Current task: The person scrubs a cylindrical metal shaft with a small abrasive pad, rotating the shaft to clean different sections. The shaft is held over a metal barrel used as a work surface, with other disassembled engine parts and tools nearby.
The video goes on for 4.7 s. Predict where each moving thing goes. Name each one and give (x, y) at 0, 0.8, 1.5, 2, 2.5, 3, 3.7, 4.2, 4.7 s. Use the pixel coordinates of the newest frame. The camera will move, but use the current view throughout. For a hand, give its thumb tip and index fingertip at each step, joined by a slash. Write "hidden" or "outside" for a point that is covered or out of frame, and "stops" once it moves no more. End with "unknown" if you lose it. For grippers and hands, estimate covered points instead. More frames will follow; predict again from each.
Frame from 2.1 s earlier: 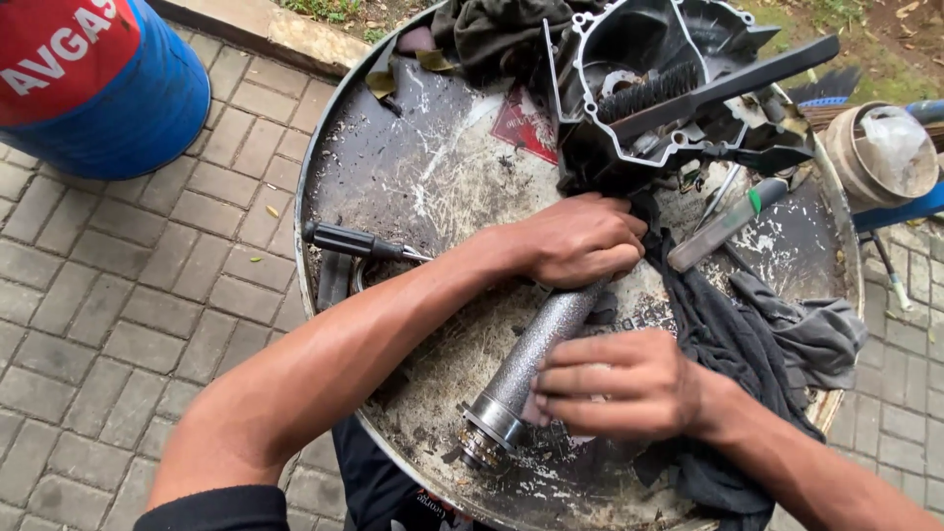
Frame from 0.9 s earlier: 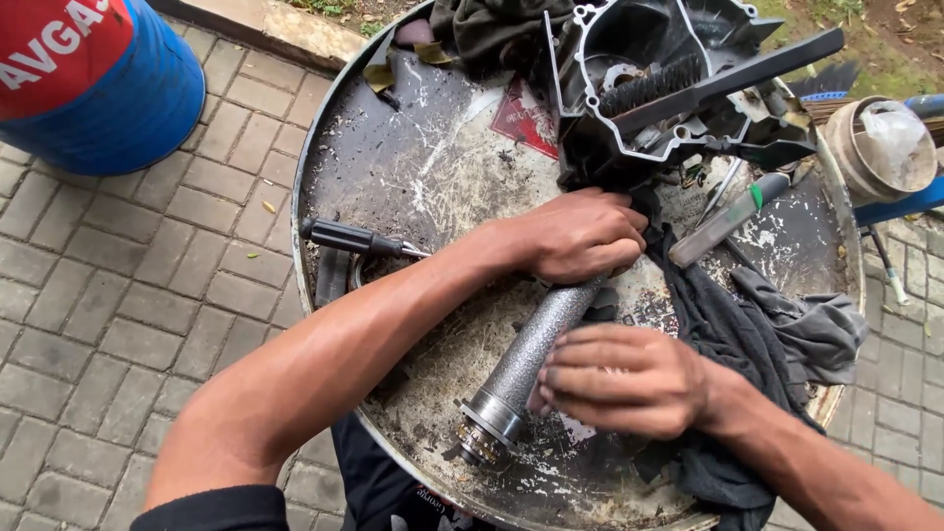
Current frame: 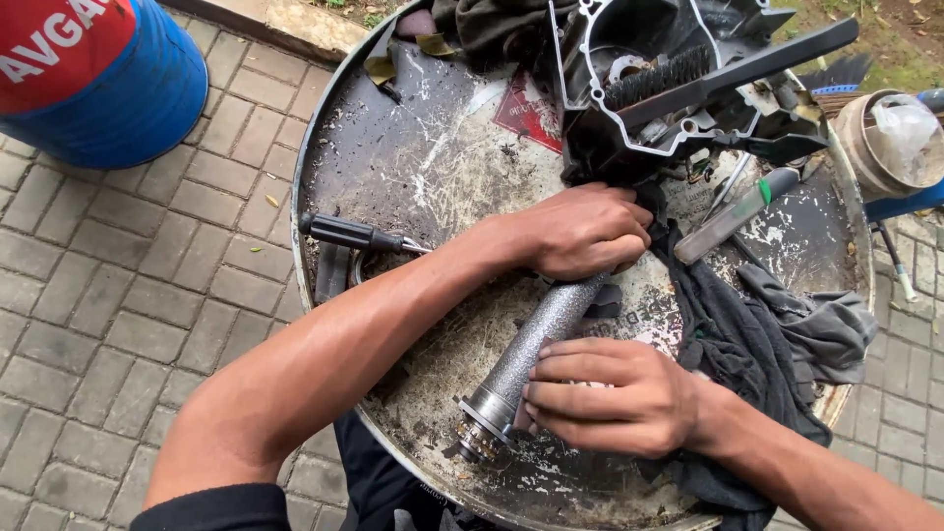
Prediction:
small reddish abrasive pad: (528, 409) (559, 350) (604, 300) (581, 365) (558, 377) (587, 312) (566, 343) (584, 319) (561, 365)
left hand: (646, 247)/(607, 256) (650, 243)/(601, 256) (648, 252)/(609, 263) (652, 249)/(602, 257) (645, 236)/(598, 250) (650, 240)/(606, 260) (642, 238)/(599, 261) (651, 227)/(612, 249) (631, 228)/(656, 224)
right hand: (541, 429)/(553, 423) (554, 359)/(559, 360) (613, 311)/(609, 321) (612, 400)/(572, 381) (581, 409)/(562, 396) (600, 315)/(591, 317) (581, 357)/(571, 360) (592, 326)/(589, 320) (576, 372)/(565, 374)

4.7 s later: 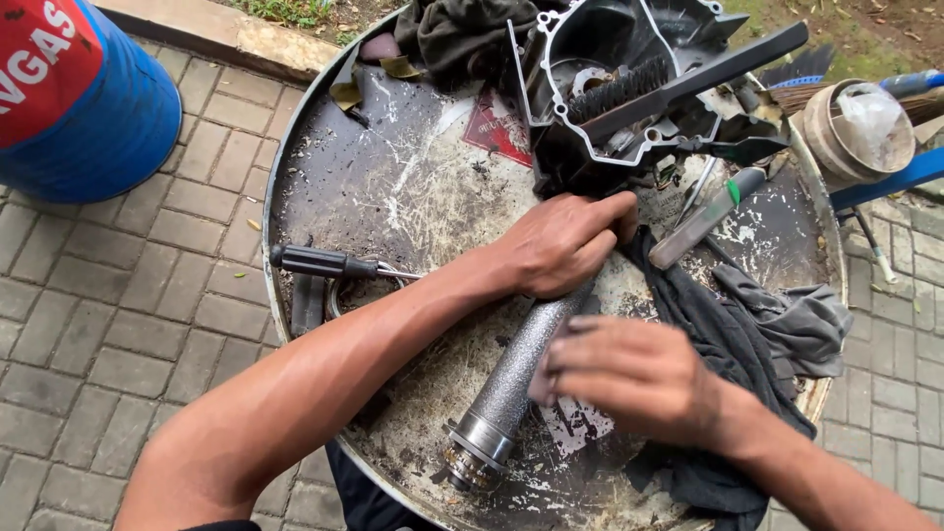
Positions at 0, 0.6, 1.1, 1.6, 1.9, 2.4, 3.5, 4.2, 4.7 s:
small reddish abrasive pad: (543, 381) (561, 342) (576, 307) (564, 343) (573, 331) (589, 294) (645, 323) (637, 321) (654, 285)
left hand: (604, 239)/(628, 232) (603, 237)/(635, 218) (606, 232)/(636, 209) (604, 231)/(630, 206) (607, 235)/(628, 221) (610, 231)/(626, 221) (594, 231)/(618, 224) (568, 273)/(578, 256) (566, 276)/(583, 254)
right hand: (558, 387)/(547, 390) (574, 343)/(563, 351) (593, 309)/(581, 308) (573, 353)/(564, 360) (586, 331)/(577, 341) (611, 292)/(601, 294) (632, 329)/(565, 307) (612, 330)/(562, 306) (663, 286)/(616, 275)

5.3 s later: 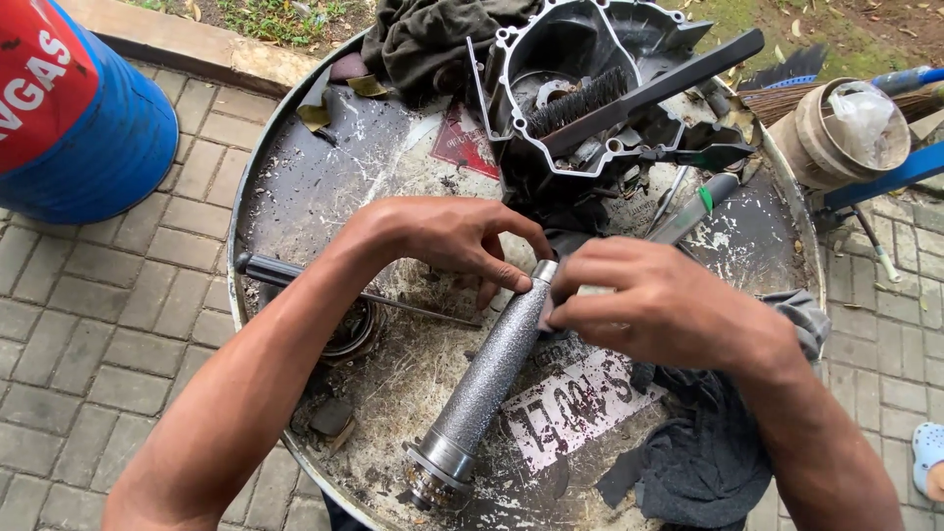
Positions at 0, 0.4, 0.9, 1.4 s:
small reddish abrasive pad: (549, 310) (540, 321) (528, 328) (530, 319)
right hand: (567, 331)/(543, 322) (554, 327)/(535, 322) (544, 333)/(533, 326) (550, 328)/(525, 325)

